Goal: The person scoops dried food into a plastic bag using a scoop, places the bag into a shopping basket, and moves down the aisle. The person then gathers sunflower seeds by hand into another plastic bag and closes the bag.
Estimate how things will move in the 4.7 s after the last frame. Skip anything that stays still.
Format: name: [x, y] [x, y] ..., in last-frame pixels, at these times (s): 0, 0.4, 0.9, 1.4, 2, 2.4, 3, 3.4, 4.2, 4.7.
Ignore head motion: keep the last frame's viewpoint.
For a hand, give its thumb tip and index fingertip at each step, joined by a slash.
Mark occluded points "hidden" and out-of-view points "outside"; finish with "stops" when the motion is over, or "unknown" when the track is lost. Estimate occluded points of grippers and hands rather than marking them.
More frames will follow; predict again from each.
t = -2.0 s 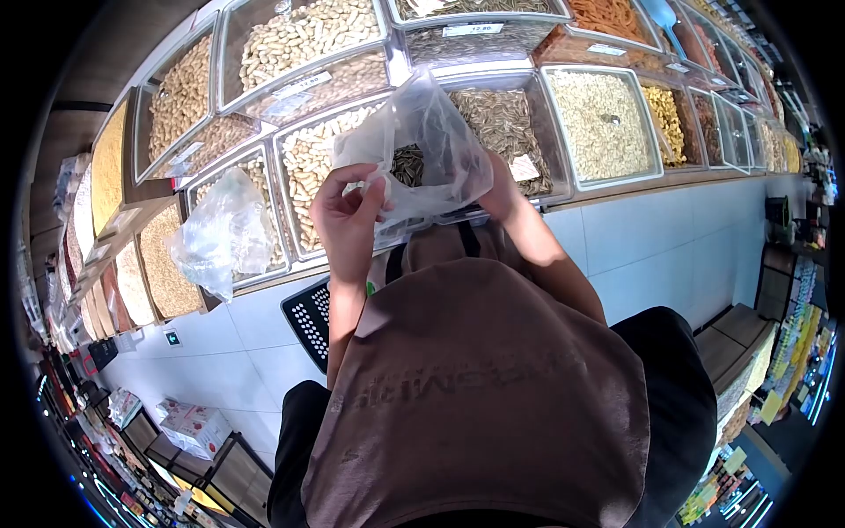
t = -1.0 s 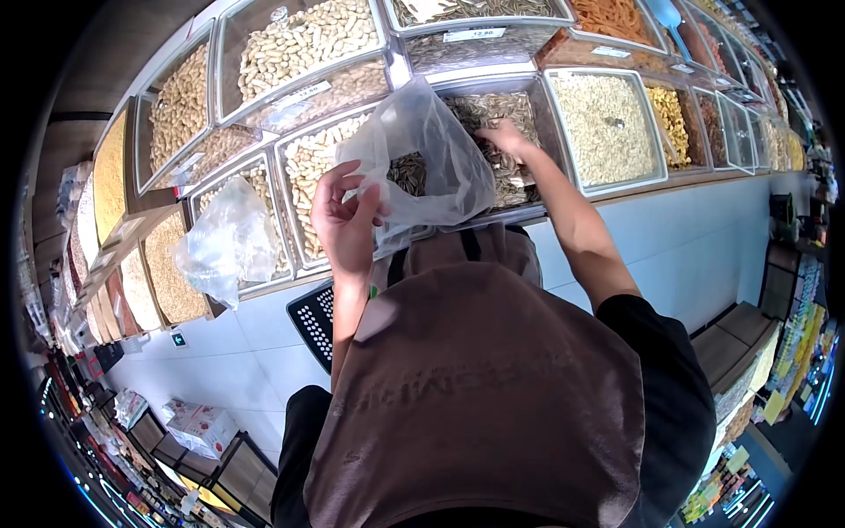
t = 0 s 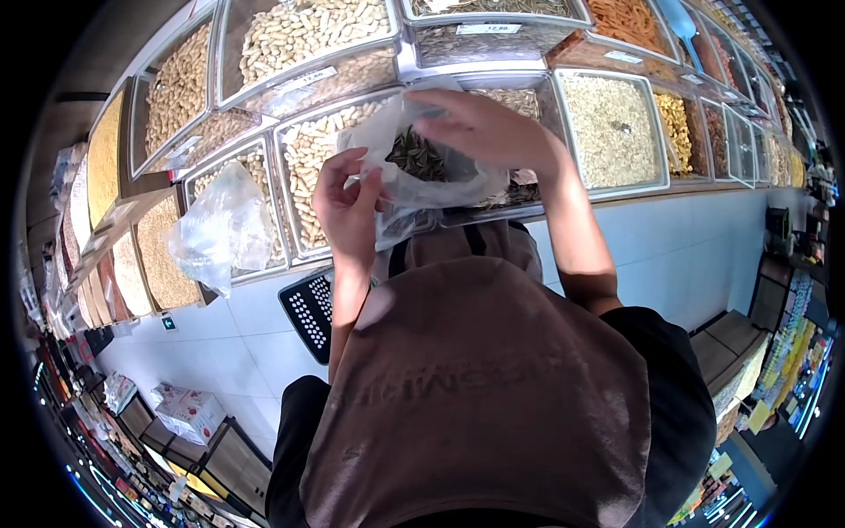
clear plastic bag with sunflower seeds: [409, 158] [439, 161] [429, 180] [421, 196] [455, 154] [496, 154] [520, 148] [551, 153] [522, 198] [475, 237]
handful of sunflower seeds: hidden hidden [510, 135] [444, 130] hidden hidden hidden hidden hidden hidden
left hand: [377, 171]/[365, 153] [391, 172]/[382, 154] [400, 196]/[399, 188] [409, 186]/[415, 193] [399, 180]/[408, 192] [441, 186]/[450, 196] [471, 179]/[480, 189] [492, 153]/[499, 161] [460, 219]/[468, 224] [327, 263]/[342, 260]
right hand: [417, 130]/[416, 102] [482, 126]/[513, 104] [501, 114]/[504, 128] [423, 144]/[435, 143] [529, 120]/[523, 124] [505, 151]/[528, 112] [505, 134]/[508, 141] [523, 121]/[524, 131] [508, 153]/[503, 145] [514, 165]/[509, 136]

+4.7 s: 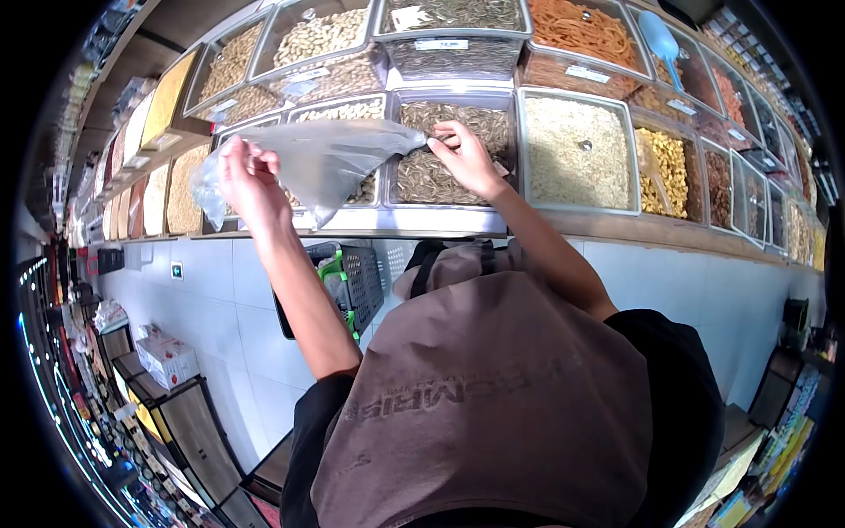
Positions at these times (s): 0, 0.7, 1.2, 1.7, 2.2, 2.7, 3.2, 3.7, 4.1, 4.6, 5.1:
clear plastic bag with sunflower seeds: [330, 158] [360, 172] [364, 167] [348, 164] [348, 164] [330, 156] [361, 155] [321, 144] [291, 149] [331, 136] [328, 155]
left hand: [234, 142]/[243, 145] [500, 492]/[498, 523] [316, 376]/[318, 353] [158, 212]/[148, 172] [182, 169]/[195, 125] [394, 172]/[393, 159] [367, 118]/[367, 121] [318, 83]/[321, 85] [250, 107]/[255, 103] [204, 102]/[212, 107] [321, 189]/[305, 196]
right hand: [429, 146]/[437, 127] [445, 182]/[451, 164] [438, 172]/[443, 158] [430, 150]/[446, 129] [412, 146]/[434, 113] [439, 151]/[454, 140] [444, 126]/[451, 127] [309, 125]/[309, 115] [319, 168]/[329, 153] [340, 170]/[332, 131] [325, 222]/[328, 211]

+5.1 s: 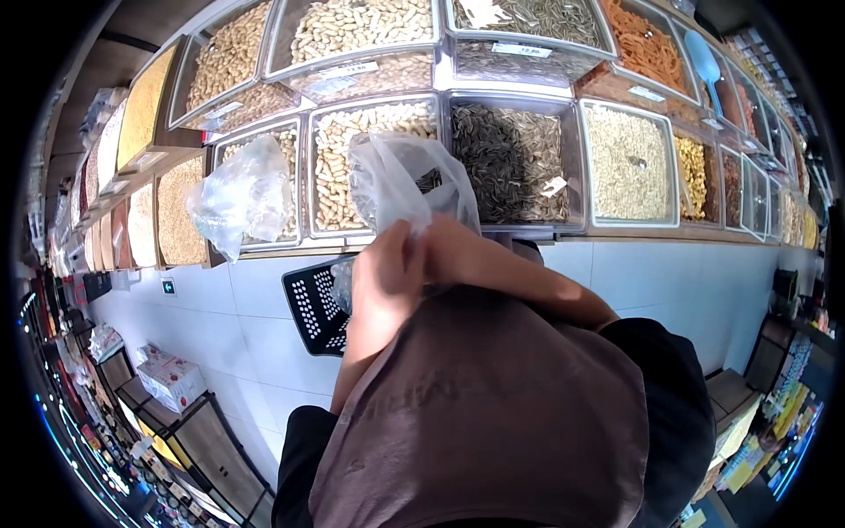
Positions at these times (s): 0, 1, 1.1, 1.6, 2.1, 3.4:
clear plastic bag with sunflower seeds: [409, 185] [497, 351] [496, 358] [505, 417] [465, 476] [342, 478]
left hand: [430, 240]/[405, 248] [468, 426]/[476, 423] [467, 424]/[477, 424] [483, 455]/[495, 455] [453, 502]/[464, 502] [348, 494]/[351, 495]
right hand: [408, 264]/[405, 248] [513, 342]/[494, 300] [518, 360]/[503, 330] [538, 437]/[507, 416] [504, 462]/[503, 459] [345, 481]/[342, 482]

